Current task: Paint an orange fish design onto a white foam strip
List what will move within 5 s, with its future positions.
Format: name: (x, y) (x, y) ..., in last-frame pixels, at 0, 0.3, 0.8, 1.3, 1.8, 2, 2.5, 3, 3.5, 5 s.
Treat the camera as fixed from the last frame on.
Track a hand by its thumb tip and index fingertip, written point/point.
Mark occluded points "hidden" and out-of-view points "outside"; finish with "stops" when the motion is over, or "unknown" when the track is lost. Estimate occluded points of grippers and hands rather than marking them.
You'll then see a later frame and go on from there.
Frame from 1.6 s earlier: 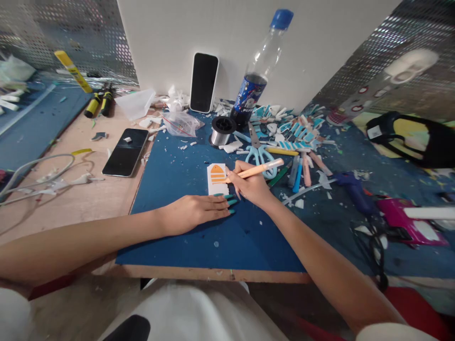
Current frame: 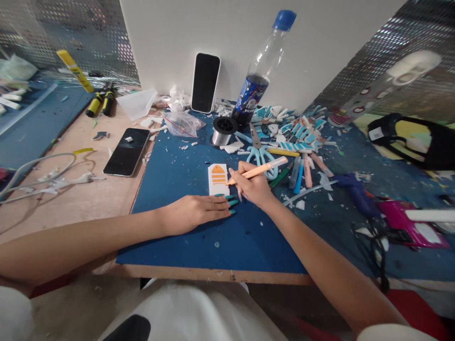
orange paint marker: (259, 170) (250, 171) (249, 172) (252, 172) (250, 174) (251, 173) (256, 173) (260, 172) (249, 173) (254, 172)
right hand: (229, 171)/(245, 180) (220, 172)/(235, 182) (219, 173)/(232, 183) (221, 172)/(235, 183) (219, 175)/(235, 183) (221, 175)/(235, 184) (226, 174)/(240, 183) (230, 172)/(245, 182) (220, 175)/(235, 183) (226, 172)/(241, 182)

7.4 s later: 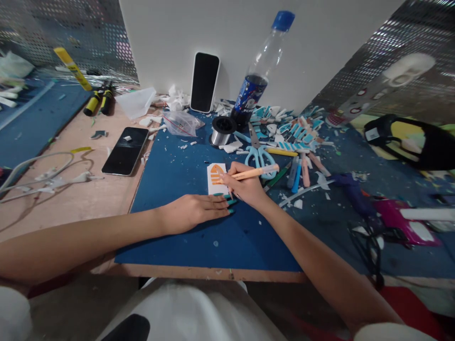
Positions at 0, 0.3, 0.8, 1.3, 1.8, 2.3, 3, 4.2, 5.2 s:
orange paint marker: (251, 173) (249, 174) (252, 173) (255, 172) (257, 172) (252, 173) (252, 173) (260, 171) (262, 175)
left hand: (214, 214)/(230, 213) (214, 213)/(230, 212) (212, 214)/(230, 213) (213, 213)/(229, 212) (213, 214)/(229, 213) (214, 213)/(230, 213) (213, 213)/(229, 212) (213, 213)/(230, 213) (221, 233)/(222, 211)
right hand: (220, 174)/(234, 182) (218, 175)/(233, 183) (221, 174)/(236, 182) (224, 173)/(239, 182) (228, 172)/(242, 181) (220, 172)/(236, 182) (221, 174)/(236, 182) (231, 168)/(245, 178) (239, 160)/(237, 159)

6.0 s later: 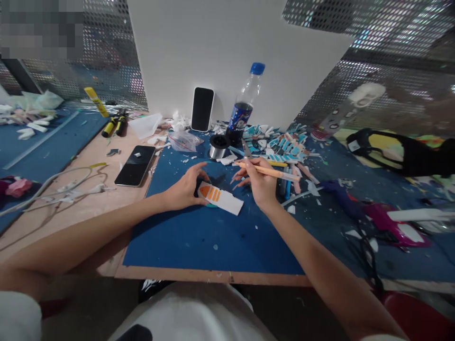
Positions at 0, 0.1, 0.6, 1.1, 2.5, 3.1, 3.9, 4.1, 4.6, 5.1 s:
orange paint marker: (267, 171) (267, 171) (251, 177) (246, 180) (248, 184) (246, 184) stops
left hand: (210, 204)/(207, 165) (210, 204)/(206, 166) (207, 209)/(204, 169) (209, 211)/(205, 170) (210, 210)/(206, 172) stops
right hand: (245, 160)/(243, 165) (245, 161)/(245, 166) (222, 170)/(235, 181) (221, 178)/(238, 185) (220, 180)/(236, 191) stops

